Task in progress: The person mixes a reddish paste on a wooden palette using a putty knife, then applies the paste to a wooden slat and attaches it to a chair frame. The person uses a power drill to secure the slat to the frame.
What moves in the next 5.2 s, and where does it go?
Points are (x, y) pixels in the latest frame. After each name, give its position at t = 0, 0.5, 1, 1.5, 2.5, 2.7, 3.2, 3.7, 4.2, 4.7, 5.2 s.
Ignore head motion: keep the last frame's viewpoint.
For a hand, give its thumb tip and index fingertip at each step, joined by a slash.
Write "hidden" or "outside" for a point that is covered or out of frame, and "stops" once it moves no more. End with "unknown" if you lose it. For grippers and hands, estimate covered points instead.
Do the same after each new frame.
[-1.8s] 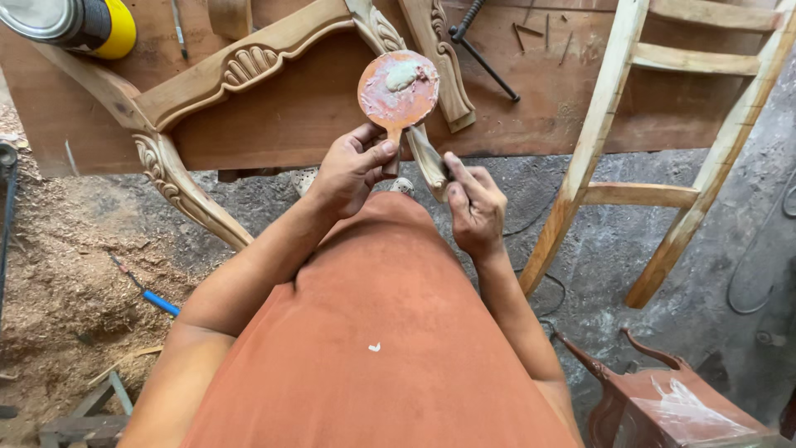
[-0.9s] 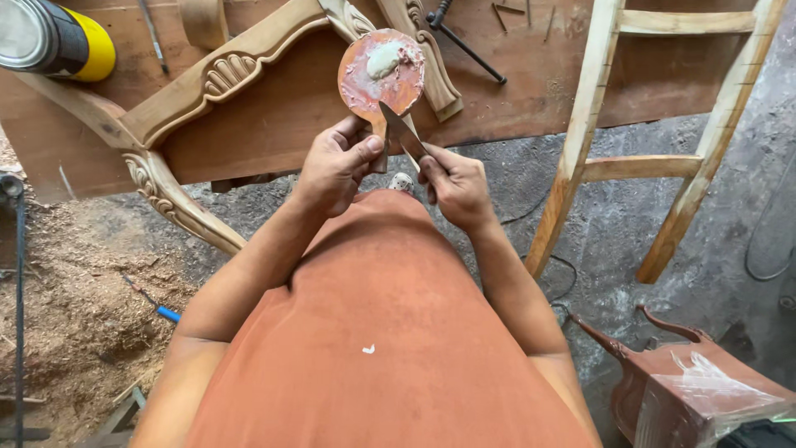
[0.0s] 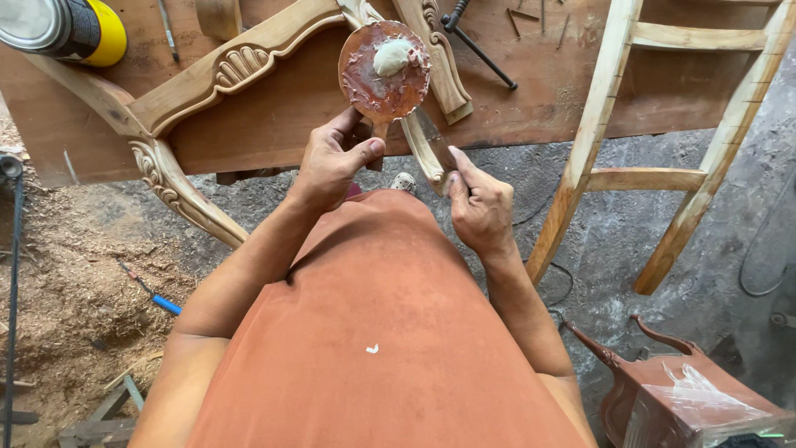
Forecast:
round wooden palette with handle: (384, 71) (392, 86) (400, 97) (396, 101) (403, 109) (404, 109) (406, 100) (401, 95) (402, 88) (404, 111) (379, 81)
putty knife: (440, 148) (473, 131) (468, 132) (448, 150) (468, 131) (451, 130) (447, 139) (455, 143) (428, 159) (466, 130) (437, 145)
left hand: (381, 144)/(384, 114) (375, 152)/(380, 108) (374, 156)/(386, 116) (360, 159)/(380, 116) (375, 157)/(387, 124) (377, 158)/(388, 124) (378, 157)/(388, 120) (378, 154)/(387, 116) (379, 147)/(388, 114) (372, 160)/(387, 123) (366, 144)/(370, 120)
right hand: (454, 174)/(453, 147) (496, 159)/(495, 130) (493, 158)/(490, 131) (477, 173)/(472, 144) (490, 162)/(486, 136) (482, 167)/(475, 138) (471, 171)/(470, 145) (479, 183)/(478, 152) (460, 184)/(451, 162) (488, 162)/(488, 128) (441, 175)/(452, 138)

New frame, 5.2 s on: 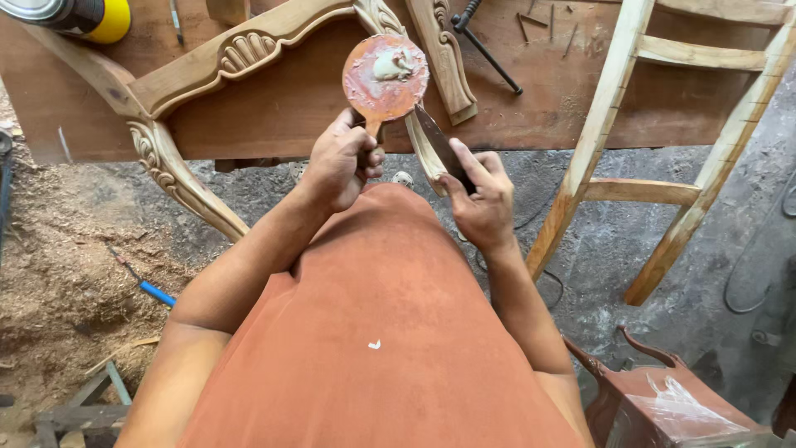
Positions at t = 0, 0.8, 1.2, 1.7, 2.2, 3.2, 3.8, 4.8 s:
round wooden palette with handle: (386, 77) (397, 90) (390, 98) (388, 91) (387, 96) (408, 102) (406, 96) (395, 87)
putty knife: (440, 146) (423, 130) (425, 150) (433, 149) (412, 146) (436, 130) stops
left hand: (369, 140)/(374, 117) (376, 151)/(385, 124) (371, 155)/(378, 135) (372, 150)/(374, 131) (372, 152)/(373, 134) (387, 155)/(387, 140) (385, 153)/(389, 135) (371, 149)/(381, 126)
right hand: (442, 176)/(455, 139) (437, 160)/(425, 145) (438, 174)/(427, 164) (444, 176)/(437, 152) (430, 175)/(435, 141) (446, 162)/(440, 139) (450, 180)/(442, 150) (462, 170)/(460, 142)

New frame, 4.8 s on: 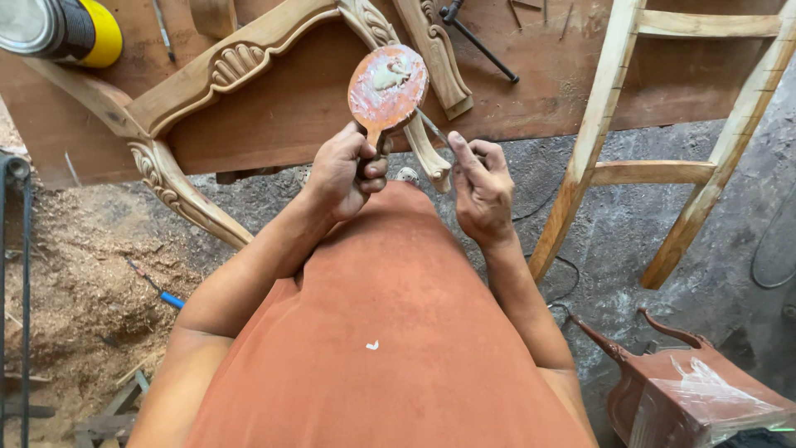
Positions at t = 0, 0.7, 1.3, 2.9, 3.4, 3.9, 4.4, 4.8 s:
round wooden palette with handle: (387, 87) (381, 76) (391, 95) (336, 107) stops
putty knife: (435, 129) (427, 150) (443, 112) (457, 148) (453, 193) (447, 177) (439, 178) (418, 152)
blue can of reddish paste: hidden hidden hidden hidden hidden outside (151, 37) (183, 56)
round metal can lid: hidden hidden hidden hidden hidden outside (121, 21) (163, 44)
left hand: (368, 151)/(376, 127) (370, 146)/(369, 107) (370, 152)/(372, 123) unknown
right hand: (461, 165)/(456, 137) (453, 179)/(450, 151) (481, 160)/(466, 123) (469, 176)/(469, 157) (452, 202)/(455, 182) (451, 191)/(452, 170) (446, 196)/(448, 176) (432, 184)/(432, 163)

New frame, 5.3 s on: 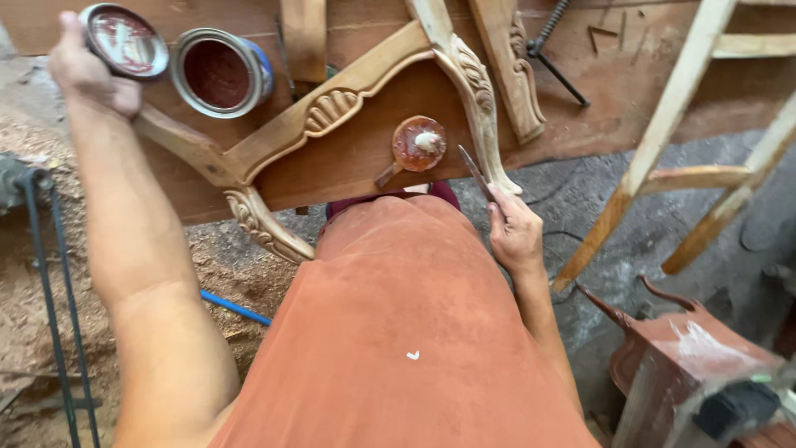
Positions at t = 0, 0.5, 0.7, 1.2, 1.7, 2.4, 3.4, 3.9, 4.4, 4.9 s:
putty knife: (476, 174) (427, 161) (405, 138) (415, 147) (426, 170) hidden (370, 172) (368, 163) (367, 151) (368, 154)
blue can of reddish paste: (220, 73) (220, 73) (213, 72) (271, 113) (320, 147) (342, 142) (341, 144) (330, 145) (331, 145) (336, 148)
left hand: (100, 4)/outside (271, 108)/(250, 61) (298, 87)/(279, 33) (351, 117)/(331, 56) (344, 177)/(303, 138) (361, 168)/(338, 130) (352, 168)/(334, 133) (367, 175)/(302, 139) (368, 171)/(306, 135) (367, 175)/(325, 137)
right hand: (493, 203)/(491, 185) (447, 194)/(442, 173) (423, 177)/(421, 154) (427, 178)/(426, 155) (465, 179)/(454, 164) (412, 160)/(399, 144) (388, 167)/(377, 152) (391, 170)/(381, 161) (395, 163)/(390, 155) (401, 152)/(380, 149)

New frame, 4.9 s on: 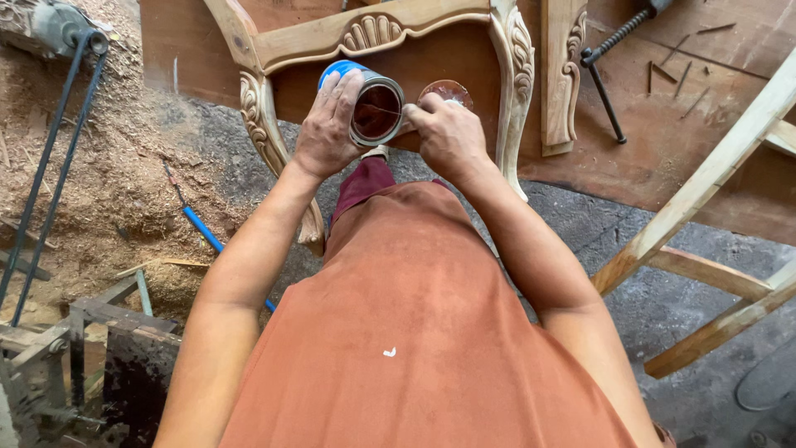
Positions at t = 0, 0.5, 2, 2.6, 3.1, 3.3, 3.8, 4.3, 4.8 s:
putty knife: (392, 113) (387, 135) (392, 121) (383, 133) (417, 119) (481, 131) (467, 151) (475, 164) (463, 150)
blue can of reddish paste: (367, 106) (369, 113) (360, 102) (361, 102) (347, 98) (333, 100) (336, 102) (338, 108) (338, 108)
round metal can lid: hidden hidden hidden hidden hidden hidden hidden outside (303, 19)
left hand: (383, 136)/(357, 73) (378, 138)/(364, 84) (386, 130)/(330, 67) (380, 120)/(329, 63) (374, 126)/(318, 55) (356, 140)/(299, 57) (356, 147)/(330, 57) outside (318, 39)/outside
right hand: (424, 125)/(405, 114) (410, 143)/(408, 141) (407, 145)/(405, 124) (406, 144)/(393, 154) (441, 140)/(435, 117) (486, 151)/(477, 140) (473, 170)/(470, 163) (480, 180)/(482, 170) (464, 164)/(462, 156)

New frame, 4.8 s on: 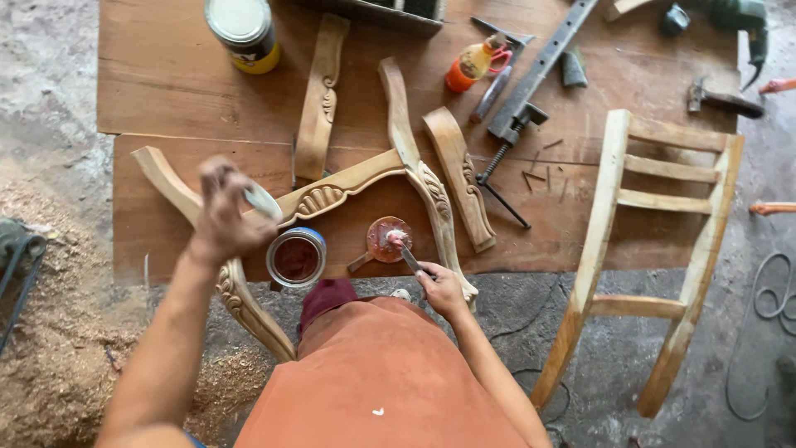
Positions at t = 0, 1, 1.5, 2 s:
putty knife: (412, 260) (409, 260) (416, 262) (393, 251)
blue can of reddish paste: (297, 256) (226, 172) hidden hidden
round metal can lid: (259, 199) (187, 157) hidden hidden
left hand: (273, 210)/(253, 183) (217, 192)/(193, 144) (271, 156)/(246, 143) (348, 260)/(343, 249)
right hand: (417, 272)/(412, 265) (415, 269)/(412, 259) (424, 286)/(421, 269) (408, 277)/(401, 257)

